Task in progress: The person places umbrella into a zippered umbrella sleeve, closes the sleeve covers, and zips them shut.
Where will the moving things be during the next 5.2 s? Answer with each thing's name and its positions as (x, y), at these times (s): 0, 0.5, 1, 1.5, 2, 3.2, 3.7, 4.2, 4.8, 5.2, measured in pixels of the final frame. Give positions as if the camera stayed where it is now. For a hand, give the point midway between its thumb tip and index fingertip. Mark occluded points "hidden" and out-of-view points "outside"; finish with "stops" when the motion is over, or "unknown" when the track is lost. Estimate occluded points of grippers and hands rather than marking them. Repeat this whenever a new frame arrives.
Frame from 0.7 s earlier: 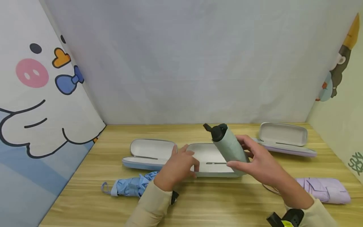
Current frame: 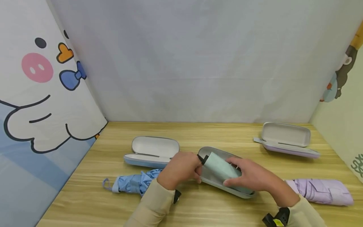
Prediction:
mint green folded umbrella: (223, 171) (222, 178) (222, 179) (222, 180) (223, 180) hidden hidden hidden hidden hidden
mint green zippered umbrella case: (226, 175) (226, 176) (227, 176) (226, 177) (226, 177) (222, 176) (221, 176) (222, 160) (221, 153) (223, 154)
left hand: (196, 176) (196, 167) (199, 169) (200, 173) (197, 177) (201, 163) (210, 172) (208, 159) (211, 155) (213, 157)
right hand: (218, 167) (216, 173) (217, 173) (217, 175) (218, 172) (219, 174) (219, 171) (234, 143) (224, 154) (226, 157)

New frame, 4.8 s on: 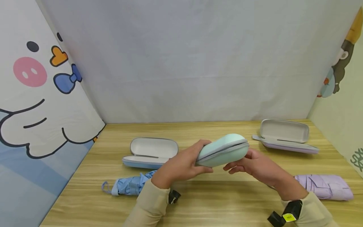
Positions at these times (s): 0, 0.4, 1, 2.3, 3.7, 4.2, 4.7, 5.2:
mint green zippered umbrella case: (220, 152) (222, 153) (222, 155) (212, 150) (217, 159) (224, 171) (227, 153) (225, 152)
left hand: (210, 155) (212, 156) (212, 157) (200, 150) (205, 156) (209, 160) (206, 150) (207, 153)
right hand: (223, 153) (225, 156) (221, 157) (241, 150) (221, 153) (222, 152) (224, 141) (223, 140)

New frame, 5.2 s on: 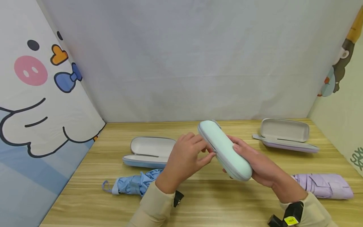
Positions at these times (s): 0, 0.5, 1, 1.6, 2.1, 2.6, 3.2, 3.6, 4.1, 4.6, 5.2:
mint green zippered umbrella case: (225, 151) (224, 154) (229, 157) (235, 160) (234, 174) (227, 170) (222, 171) (219, 160) (217, 160) (218, 154) (217, 155)
left hand: (208, 152) (189, 142) (185, 140) (188, 142) (195, 150) (193, 145) (208, 163) (194, 151) (165, 143) (135, 146) (130, 149)
right hand: (224, 139) (223, 142) (227, 143) (232, 146) (230, 159) (227, 158) (221, 157) (222, 150) (225, 148) (223, 145) (166, 175)

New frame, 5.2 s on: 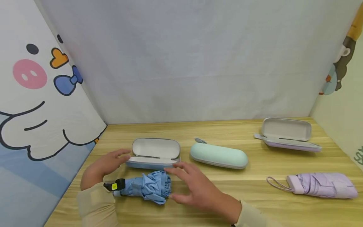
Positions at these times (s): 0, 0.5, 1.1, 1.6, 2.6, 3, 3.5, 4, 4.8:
blue folded umbrella: (143, 187) (143, 187) (151, 193) (184, 199) (191, 199) (196, 205) (207, 176) (210, 156) (208, 159)
light blue zippered umbrella case: (154, 154) (155, 154) (156, 155) (154, 160) (154, 163) (153, 163) (161, 155) (198, 152) (214, 151)
left hand: (131, 151) (132, 155) (133, 157) (132, 164) (134, 151) (137, 141) (142, 131) (173, 129) (185, 128)
right hand: (167, 177) (154, 186) (167, 192) (203, 196) (194, 193) (201, 197) (213, 175) (217, 157) (211, 158)

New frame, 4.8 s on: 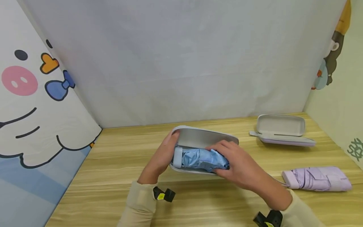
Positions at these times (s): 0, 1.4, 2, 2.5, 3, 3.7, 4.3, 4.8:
blue folded umbrella: (201, 159) (206, 149) (207, 151) (207, 151) (205, 151) hidden hidden hidden
light blue zippered umbrella case: (205, 150) (208, 142) (208, 143) (206, 141) (204, 141) (203, 141) (202, 142) (200, 134)
left hand: (179, 128) (180, 130) (184, 131) (182, 133) (181, 134) (181, 133) (180, 133) (191, 134)
right hand: (206, 157) (222, 134) (222, 136) (220, 135) stops

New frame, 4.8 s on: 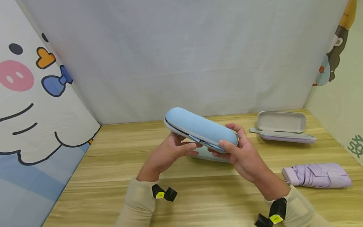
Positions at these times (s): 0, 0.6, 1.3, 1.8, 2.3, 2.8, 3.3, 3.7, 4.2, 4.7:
light blue zippered umbrella case: (201, 131) (198, 131) (198, 129) (199, 129) (198, 129) (197, 129) (193, 132) (211, 146) (206, 146) (206, 154)
left hand: (191, 132) (194, 130) (190, 126) (194, 128) (197, 130) (195, 127) (194, 130) (204, 148) (200, 146) (200, 148)
right hand: (218, 133) (218, 136) (218, 139) (217, 139) (217, 140) (213, 144) (216, 142) (228, 129) (225, 144) (227, 141)

